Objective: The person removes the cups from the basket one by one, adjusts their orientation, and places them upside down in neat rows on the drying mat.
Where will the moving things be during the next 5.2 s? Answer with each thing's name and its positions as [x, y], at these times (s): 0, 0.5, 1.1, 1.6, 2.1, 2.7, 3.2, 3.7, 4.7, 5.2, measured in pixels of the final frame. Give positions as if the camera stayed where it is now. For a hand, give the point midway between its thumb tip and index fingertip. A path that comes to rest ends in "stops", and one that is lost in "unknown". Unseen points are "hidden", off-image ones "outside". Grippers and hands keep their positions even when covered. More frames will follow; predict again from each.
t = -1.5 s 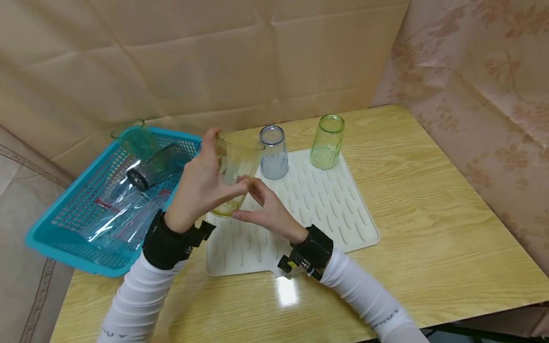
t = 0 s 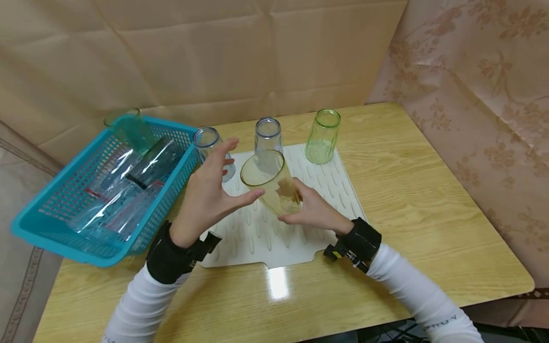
yellow translucent cup: [273, 183] [272, 208] [269, 220] [267, 222] [263, 213] [268, 200] [273, 203] [277, 205] [298, 191] [322, 168]
left hand: [251, 168] [266, 201] [263, 221] [259, 223] [246, 218] [250, 208] [258, 213] [265, 217] [259, 224] [250, 222]
right hand: [279, 202] [287, 214] [285, 220] [285, 221] [295, 204] [288, 196] [286, 191] [285, 192] [302, 180] [324, 159]

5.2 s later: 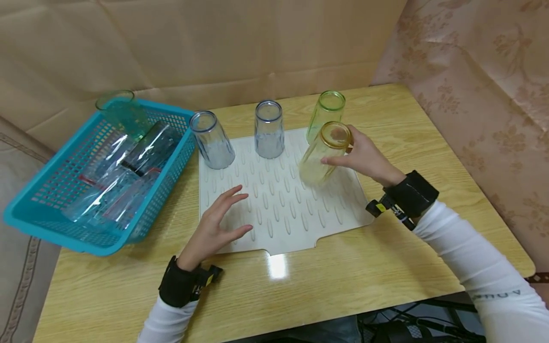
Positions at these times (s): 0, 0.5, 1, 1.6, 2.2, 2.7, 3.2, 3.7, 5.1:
yellow translucent cup: [325, 155] [335, 146] stops
left hand: [251, 212] [242, 214] [242, 215] [242, 213] [219, 205] [180, 180] [140, 169] [144, 175] [157, 177]
right hand: [328, 146] [340, 138] [339, 142] [339, 141] [346, 132] [352, 131] [353, 144] [353, 156] unknown

